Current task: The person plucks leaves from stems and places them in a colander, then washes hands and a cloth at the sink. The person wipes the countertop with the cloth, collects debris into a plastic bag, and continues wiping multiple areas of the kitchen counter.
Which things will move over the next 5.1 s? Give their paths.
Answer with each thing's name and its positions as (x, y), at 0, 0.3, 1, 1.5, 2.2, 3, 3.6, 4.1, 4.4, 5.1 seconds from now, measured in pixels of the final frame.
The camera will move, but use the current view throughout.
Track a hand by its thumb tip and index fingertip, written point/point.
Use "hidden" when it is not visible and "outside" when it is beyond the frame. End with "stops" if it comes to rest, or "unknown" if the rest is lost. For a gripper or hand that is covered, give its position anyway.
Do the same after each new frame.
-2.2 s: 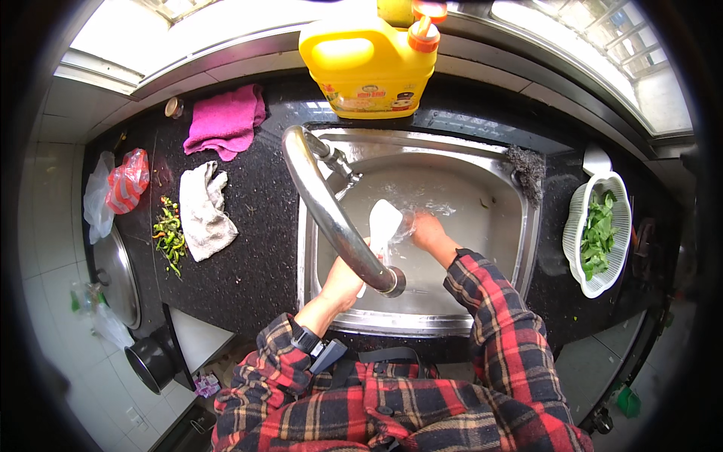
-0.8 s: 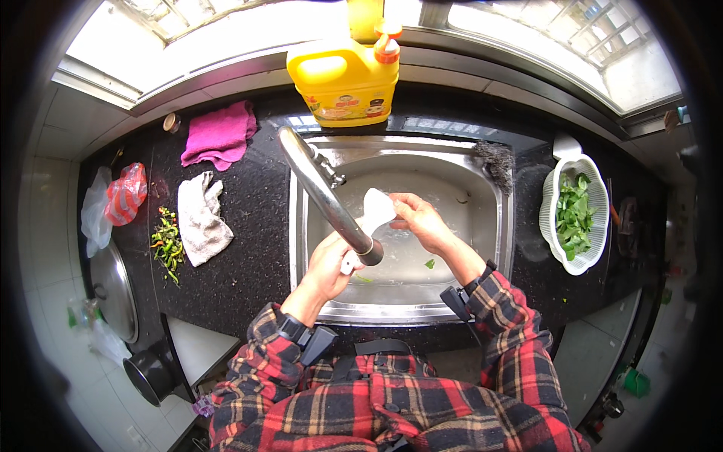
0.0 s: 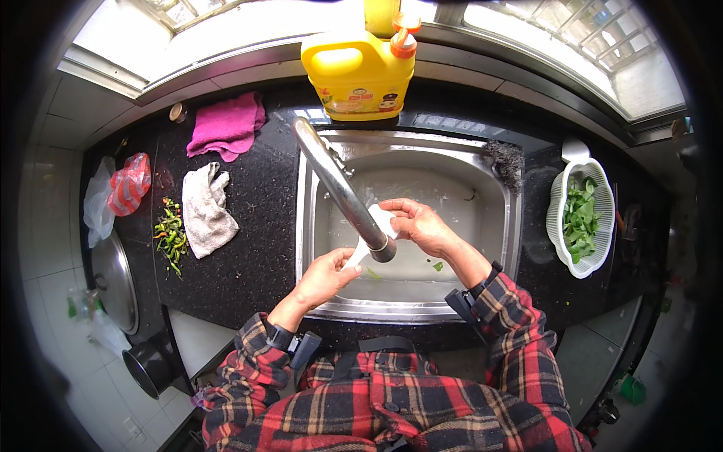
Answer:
white plastic rice paddle: (371, 233) (377, 220) (340, 237) (335, 248) (330, 241) (386, 261) (350, 301) (267, 415) (279, 418) (239, 400)
left hand: (358, 270)/(359, 252) (360, 261)/(367, 248) (328, 271)/(331, 264) (319, 283)/(324, 275) (312, 286)/(314, 271) (357, 301)/(367, 285) (321, 339)/(322, 324) (268, 422)/(268, 417) (276, 430)/(276, 425) (230, 416)/(230, 409)
right hand: (390, 222)/(382, 207) (397, 204)/(386, 189) (361, 200)/(354, 208) (352, 197)/(333, 177) (401, 168)/(389, 159) (444, 252)/(437, 243) (404, 290)/(400, 276) (250, 363)/(255, 351) (241, 362)/(246, 354) (239, 328)/(246, 324)

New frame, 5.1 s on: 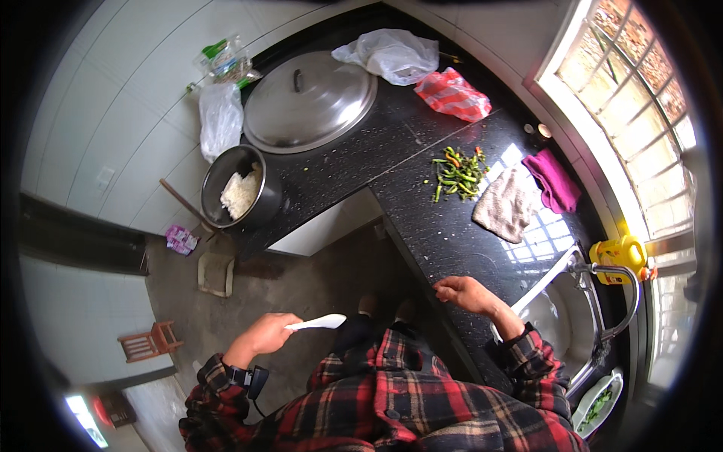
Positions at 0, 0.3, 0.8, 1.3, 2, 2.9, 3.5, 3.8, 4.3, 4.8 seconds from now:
white plastic rice paddle: (320, 323) (289, 248) (236, 192) stops
red striped plastic bag: (453, 95) (453, 95) (453, 95) (453, 95) (453, 95) (392, 143) (370, 167) (361, 157) (317, 164) (316, 161)
off-white dishcloth: (505, 205) (505, 205) (505, 205) (505, 200) (503, 181) stops
left hand: (293, 327)/(299, 320) (261, 271)/(267, 260) (223, 213)/(225, 194) (229, 213)/(227, 197) (321, 216)/(326, 201) (359, 197)/(358, 183) (360, 198)/(360, 186) (349, 189)/(341, 172) (316, 193)/(296, 165) (340, 210)/(334, 186)
right hand: (440, 290)/(436, 288) (446, 285)/(443, 283) (481, 250)/(483, 244) (487, 216)/(504, 198) (498, 192)/(507, 187) (411, 219)/(400, 201) (414, 182)/(412, 161) (412, 167)/(412, 149) (383, 101)/(385, 85) (413, 59)/(415, 45)

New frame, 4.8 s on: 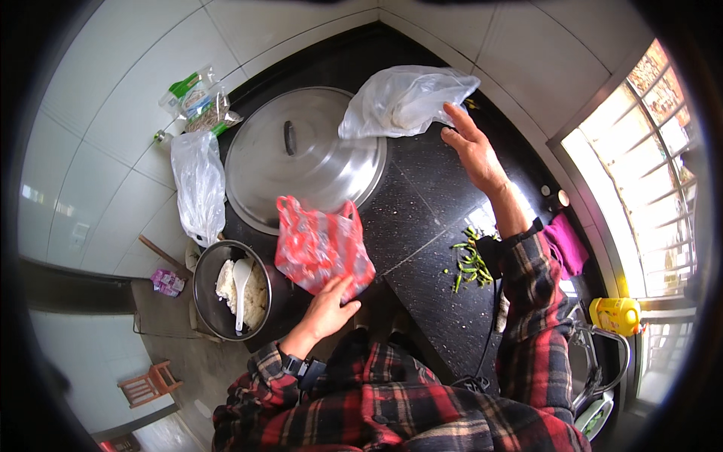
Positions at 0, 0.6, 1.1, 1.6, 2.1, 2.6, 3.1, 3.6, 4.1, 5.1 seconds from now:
red striped plastic bag: (323, 247) (301, 225) stops
large translucent white plastic bag: (403, 101) (420, 166) (414, 219) (414, 216) (419, 221) (424, 213) (417, 219) (417, 218) (421, 222) (427, 209)
bunch of green vegetable stem scraps: (472, 260) (472, 260) (472, 260) (465, 254) (476, 241) (456, 232) (418, 217) (418, 213) (426, 218) hidden
left hand: (356, 303)/(346, 273) (360, 270)/(347, 239) (364, 239)/(367, 221) (362, 241)/(367, 224) (393, 237)/(396, 227) (401, 249)/(408, 235) (352, 228)/(368, 230) (338, 227)/(355, 228) (355, 233)/(369, 233) (390, 240)/(399, 238)
right hand: (445, 132)/(444, 106) (415, 285)/(397, 266) (452, 298)/(440, 288) (446, 271)/(464, 240) (477, 248)/(481, 241) (400, 234)/(401, 220) (486, 221)/(475, 218) (463, 221)/(472, 217) (486, 225)/(494, 220) (410, 207)/(416, 198)

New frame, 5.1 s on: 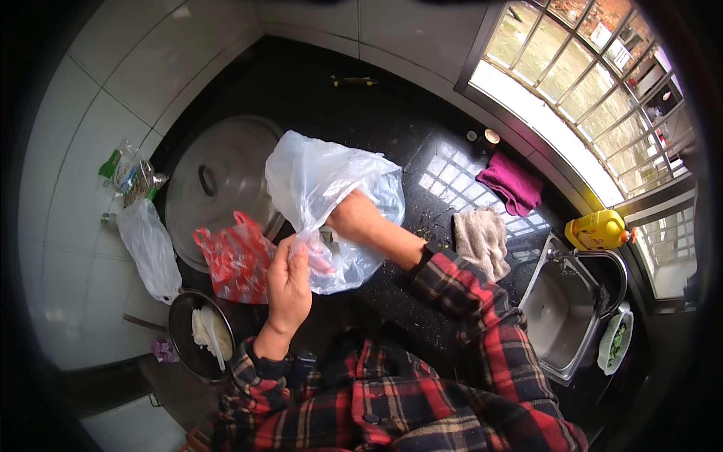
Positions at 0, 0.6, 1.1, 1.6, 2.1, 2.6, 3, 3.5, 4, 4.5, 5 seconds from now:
off-white dishcloth: (481, 242) (476, 245) (519, 256) (451, 160) (419, 176) (419, 185) (452, 228) (420, 257) (463, 251) stops
bunch of green vegetable stem scraps: hidden hidden (339, 208) (331, 195) (333, 196) (331, 198) (331, 203) (332, 205) stops
left hand: (299, 247)/(312, 241) (276, 234)/(276, 229) (262, 220)/(266, 214) (244, 231)/(254, 222) (240, 225)/(249, 215) (232, 232)/(244, 219) (241, 233)/(254, 220) (255, 227)/(266, 217) (261, 230)/(272, 220) (274, 234)/(285, 225) (293, 240)/(300, 230)
right hand: (323, 206)/(328, 194) (461, 254)/(478, 223) (507, 260)/(524, 239) (444, 161)/(457, 140) (419, 201)/(403, 182) (419, 214)/(404, 195) (459, 243)/(450, 218) (416, 260)/(429, 235) (410, 271)/(420, 236) (398, 270)/(394, 262) (352, 218)/(346, 201)

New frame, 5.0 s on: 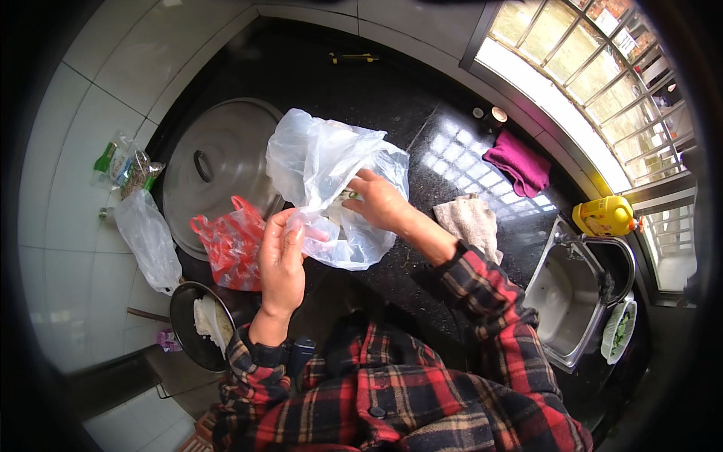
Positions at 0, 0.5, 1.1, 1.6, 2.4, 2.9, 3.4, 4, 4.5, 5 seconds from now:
large translucent white plastic bag: (333, 186) (337, 188) (336, 191) (337, 191) (337, 192) (337, 192) (338, 191) (314, 155) (283, 264) (340, 363)
off-white dishcloth: (469, 228) (469, 228) (469, 228) (469, 228) (469, 228) (469, 228) (469, 228) (419, 250) (400, 254) (506, 248)
bunch of green vegetable stem scraps: (334, 191) (337, 192) (336, 195) (339, 196) (344, 195) (342, 197) (344, 196) (360, 150) hidden hidden
left hand: (294, 225)/(301, 214) (290, 222)/(296, 213) (286, 224)/(292, 213) (290, 225)/(295, 214) (293, 230)/(299, 221) (292, 230)/(298, 221) (293, 225)/(299, 216) (174, 215)/(202, 180) (122, 316)/(136, 255) (173, 374)/(182, 364)
right hand: (355, 200)/(349, 182) (408, 216)/(415, 207) (414, 244)/(418, 227) (415, 248)/(416, 246) (414, 236)/(417, 230) (425, 246)/(431, 238) (417, 200)/(417, 178) (425, 255)/(424, 222) (389, 274)/(369, 261) (484, 270)/(483, 248)

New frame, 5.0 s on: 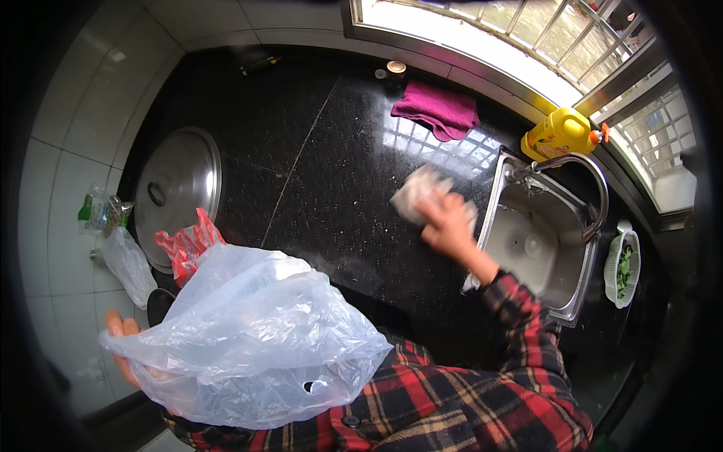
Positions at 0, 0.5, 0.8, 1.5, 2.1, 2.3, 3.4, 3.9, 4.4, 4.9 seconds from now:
large translucent white plastic bag: (254, 339) (238, 371) (254, 360) (265, 334) (262, 339) (272, 334) (327, 320) stops
off-white dishcloth: (432, 199) (412, 179) (273, 191) (248, 197) (271, 213) (266, 208) (441, 163) (441, 163) (399, 116) (482, 144)
pink cloth: (436, 110) (436, 110) (436, 110) (436, 110) (436, 110) (436, 110) (433, 109) (307, 159) (298, 166) (298, 166)
left hand: (112, 337)/(120, 332) (161, 384)/(170, 378) (193, 368)/(206, 369) (213, 356)/(221, 353) (218, 353)/(225, 354) (224, 348)/(230, 348) (261, 327)/(267, 327) (265, 326)/(267, 327) (270, 320)/(272, 321) (267, 323)/(270, 321)
right hand: (429, 232)/(418, 208) (408, 189)/(403, 164) (309, 196)/(294, 188) (290, 210)/(276, 196) (313, 222)/(302, 207) (311, 222)/(293, 204) (446, 130)/(451, 108) (374, 176)/(373, 144) (387, 135)/(382, 127) (474, 137)/(479, 128)

